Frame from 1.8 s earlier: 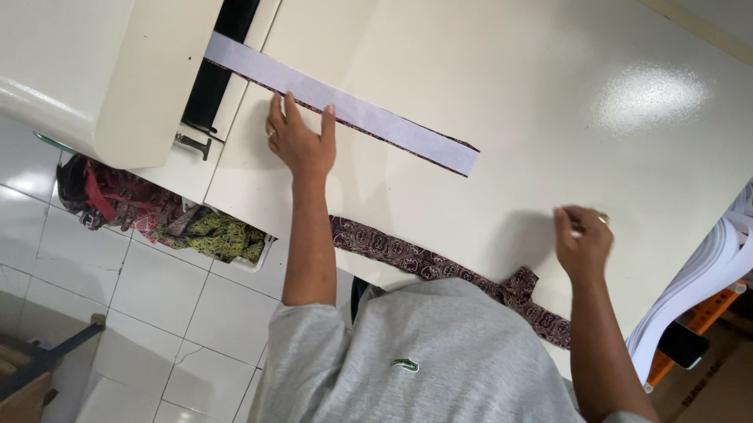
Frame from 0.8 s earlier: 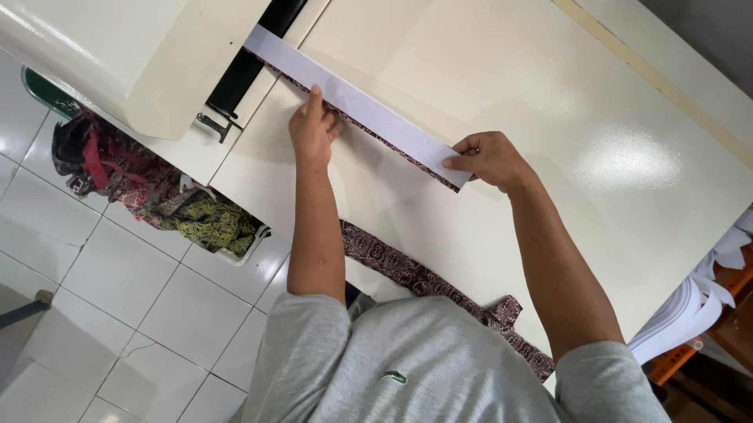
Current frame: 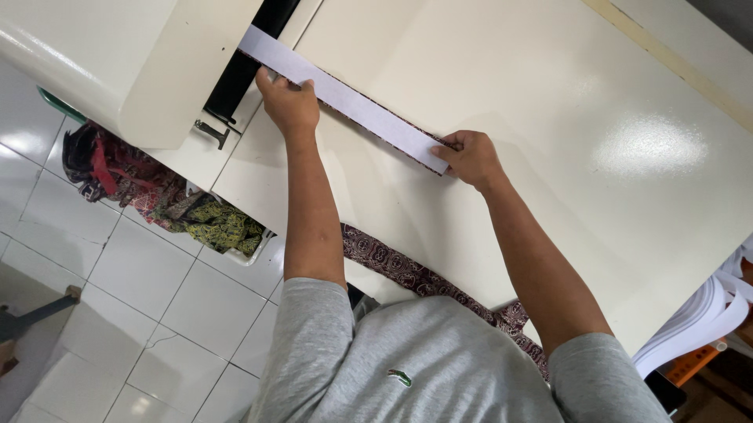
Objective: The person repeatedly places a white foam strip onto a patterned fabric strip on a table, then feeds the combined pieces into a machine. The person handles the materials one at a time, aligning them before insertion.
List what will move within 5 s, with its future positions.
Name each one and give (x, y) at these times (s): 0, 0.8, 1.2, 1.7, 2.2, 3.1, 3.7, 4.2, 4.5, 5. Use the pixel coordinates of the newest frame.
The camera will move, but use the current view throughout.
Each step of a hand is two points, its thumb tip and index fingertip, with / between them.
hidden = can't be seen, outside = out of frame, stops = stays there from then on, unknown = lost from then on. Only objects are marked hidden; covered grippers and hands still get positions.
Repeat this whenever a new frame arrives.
white foam strip on patterned fabric strip: (346, 101) (353, 91) (350, 89) (355, 101) (355, 101) (385, 114) stops
maroon patterned fabric strip: (424, 278) (424, 278) (424, 278) (424, 278) (438, 275) (467, 297) (523, 297) (492, 246) (494, 244) (495, 237)
left hand: (308, 86)/(265, 70) (400, 135)/(361, 93) (411, 148)/(388, 111) (439, 174)/(412, 135) (446, 179)/(418, 138) (449, 255)/(432, 223) (423, 273)/(419, 260) (379, 177)/(373, 175) (392, 187)/(378, 160) (411, 204)/(385, 171)
right hand: (434, 150)/(440, 149) (437, 152)/(452, 144) (508, 223)/(518, 216) (530, 320)/(557, 307) (528, 308)/(544, 303) (599, 343)/(600, 335) (641, 344)/(653, 338) (612, 312)/(622, 310) (592, 309)/(625, 303) (648, 324)/(673, 329)

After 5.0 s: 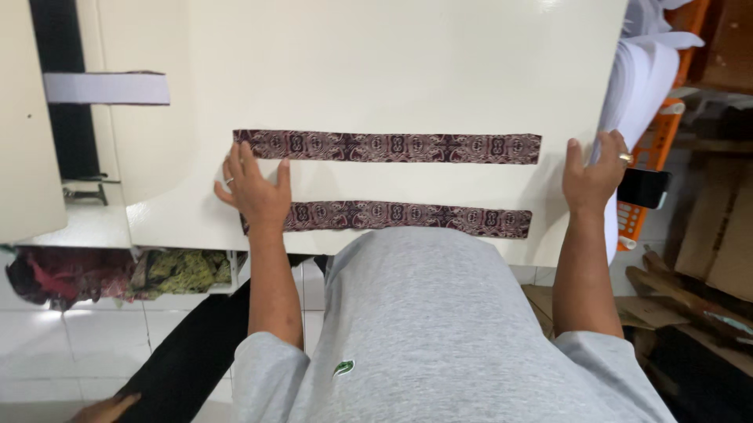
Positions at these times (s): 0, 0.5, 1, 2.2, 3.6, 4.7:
maroon patterned fabric strip: (388, 147) (388, 147) (388, 147) (388, 147) (388, 147) (372, 151)
white foam strip: hidden (632, 120) (730, 74) (373, 165) (377, 152) (368, 153)
left hand: (286, 161)/(244, 146) (287, 166)/(250, 149) (329, 164)/(298, 139) (227, 157)/(226, 154) (261, 151)/(239, 150) (288, 151)/(246, 142)
right hand: (571, 142)/(599, 133) (601, 148)/(621, 154) (684, 110)/(729, 91) (520, 168)/(524, 162) (528, 155)/(538, 149) (519, 164)/(514, 159)

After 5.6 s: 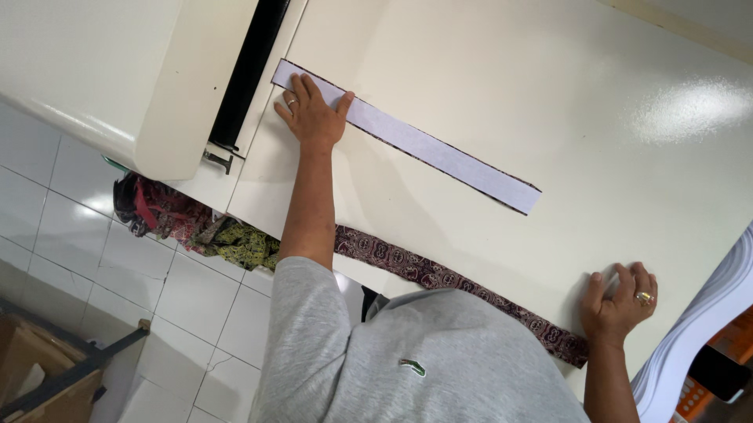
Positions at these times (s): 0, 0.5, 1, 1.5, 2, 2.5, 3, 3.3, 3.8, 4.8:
maroon patterned fabric strip: (406, 139) (372, 105) (369, 101) (366, 99) (368, 96) (341, 81) stops
white foam strip: (406, 137) (371, 101) (369, 97) (366, 96) (369, 94) (341, 80) stops
left hand: (351, 95)/(302, 77) (319, 52)/(269, 44) (324, 44)/(268, 39) (378, 111)/(328, 88) (386, 112)/(337, 86) (421, 180)/(380, 140) (347, 235)/(320, 227) (344, 226)/(328, 227) (335, 223)/(332, 228) (335, 231)/(335, 229)

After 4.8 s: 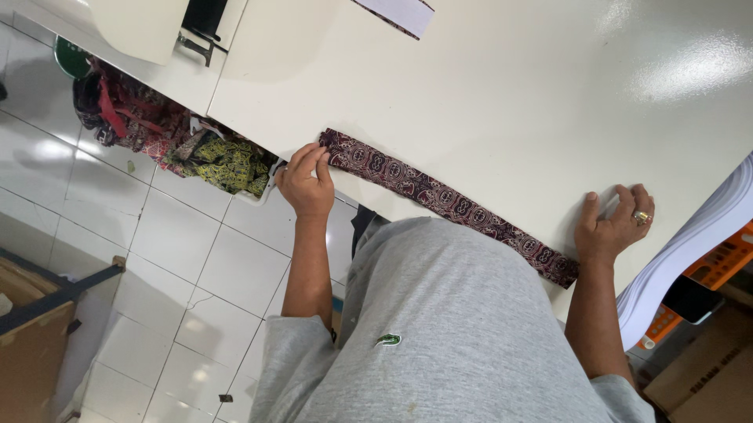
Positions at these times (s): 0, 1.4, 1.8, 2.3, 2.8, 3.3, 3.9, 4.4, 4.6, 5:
maroon patterned fabric strip: (451, 203) (485, 157) (511, 134) (522, 134) (513, 118) stops
white foam strip: hidden hidden hidden hidden (708, 222) (727, 235) (543, 180) (479, 172) (471, 153) (487, 135)
left hand: (324, 154)/(324, 151) (321, 77)/(322, 75) (379, 70)/(350, 40) (402, 101)/(362, 63) (398, 108)/(355, 71) (396, 118)/(359, 75) (538, 247)/(567, 186) (381, 94)/(387, 95) (362, 88)/(362, 87) (350, 68)/(347, 69)
right hand: (594, 200)/(618, 193) (604, 221)/(601, 219) (610, 190)/(640, 174) (571, 205)/(611, 190) (675, 235)/(707, 251) (710, 247)/(730, 261) (586, 242)/(619, 199) (581, 245)/(583, 240) (597, 230)/(597, 222) (626, 196)/(622, 195)

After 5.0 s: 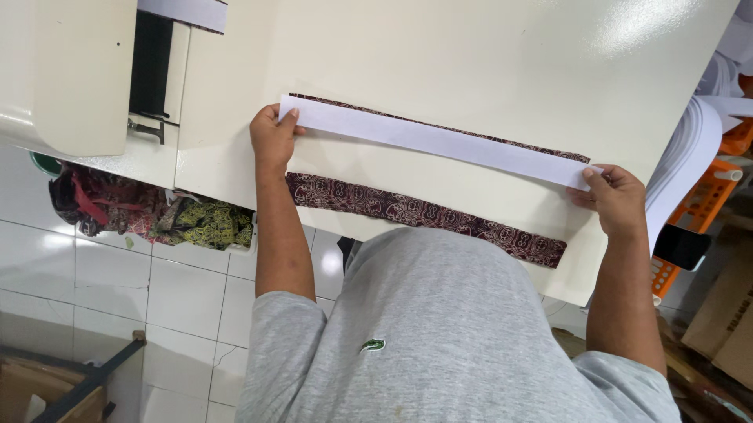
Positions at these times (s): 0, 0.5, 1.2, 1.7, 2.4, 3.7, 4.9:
maroon patterned fabric strip: (440, 128) (440, 128) (440, 128) (440, 128) (449, 127) (317, 6) outside
white foam strip: (440, 142) (443, 140) (443, 140) (435, 133) (431, 133) (322, 12) outside
left hand: (296, 109)/(294, 110) (300, 109)/(291, 115) (297, 108)/(286, 109) (329, 112)/(301, 107) (333, 111)/(300, 97) outside (336, 88)/(286, 65)
right hand: (590, 171)/(586, 171) (589, 166)/(590, 170) (586, 173)/(593, 171) (587, 171)/(595, 168) (576, 168)/(587, 170) (595, 172)/(603, 171) (596, 162)/(608, 166)

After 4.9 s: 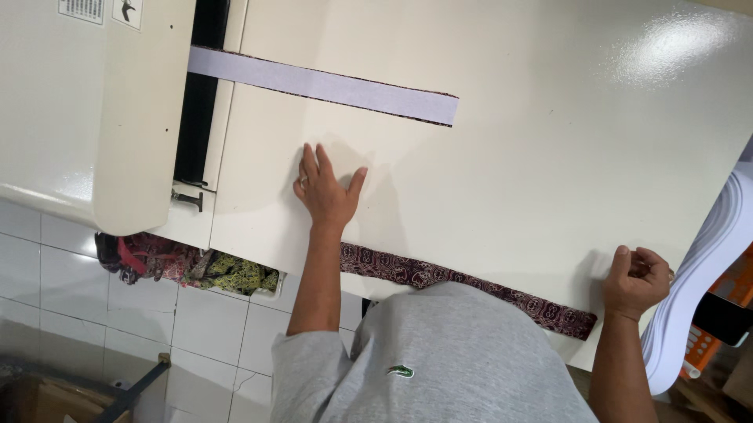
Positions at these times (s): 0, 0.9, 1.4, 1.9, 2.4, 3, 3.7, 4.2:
maroon patterned fabric strip: (461, 282) (451, 276) (433, 251) (428, 248) (427, 248) (418, 258) (408, 230) (459, 207)
left hand: (364, 170)/(317, 146) (314, 238)/(310, 246) (317, 222)/(315, 229) (325, 219)/(320, 228) (328, 221)/(318, 224) (319, 225)/(315, 227) (294, 220)/(294, 215) (329, 172)/(310, 162)
right hand: (623, 251)/(635, 255) (619, 250)/(627, 249) (506, 288)/(516, 277) (520, 266)/(527, 268) (542, 256)/(548, 255) (493, 283)/(494, 274) (495, 271)/(501, 270) (606, 247)/(620, 238)

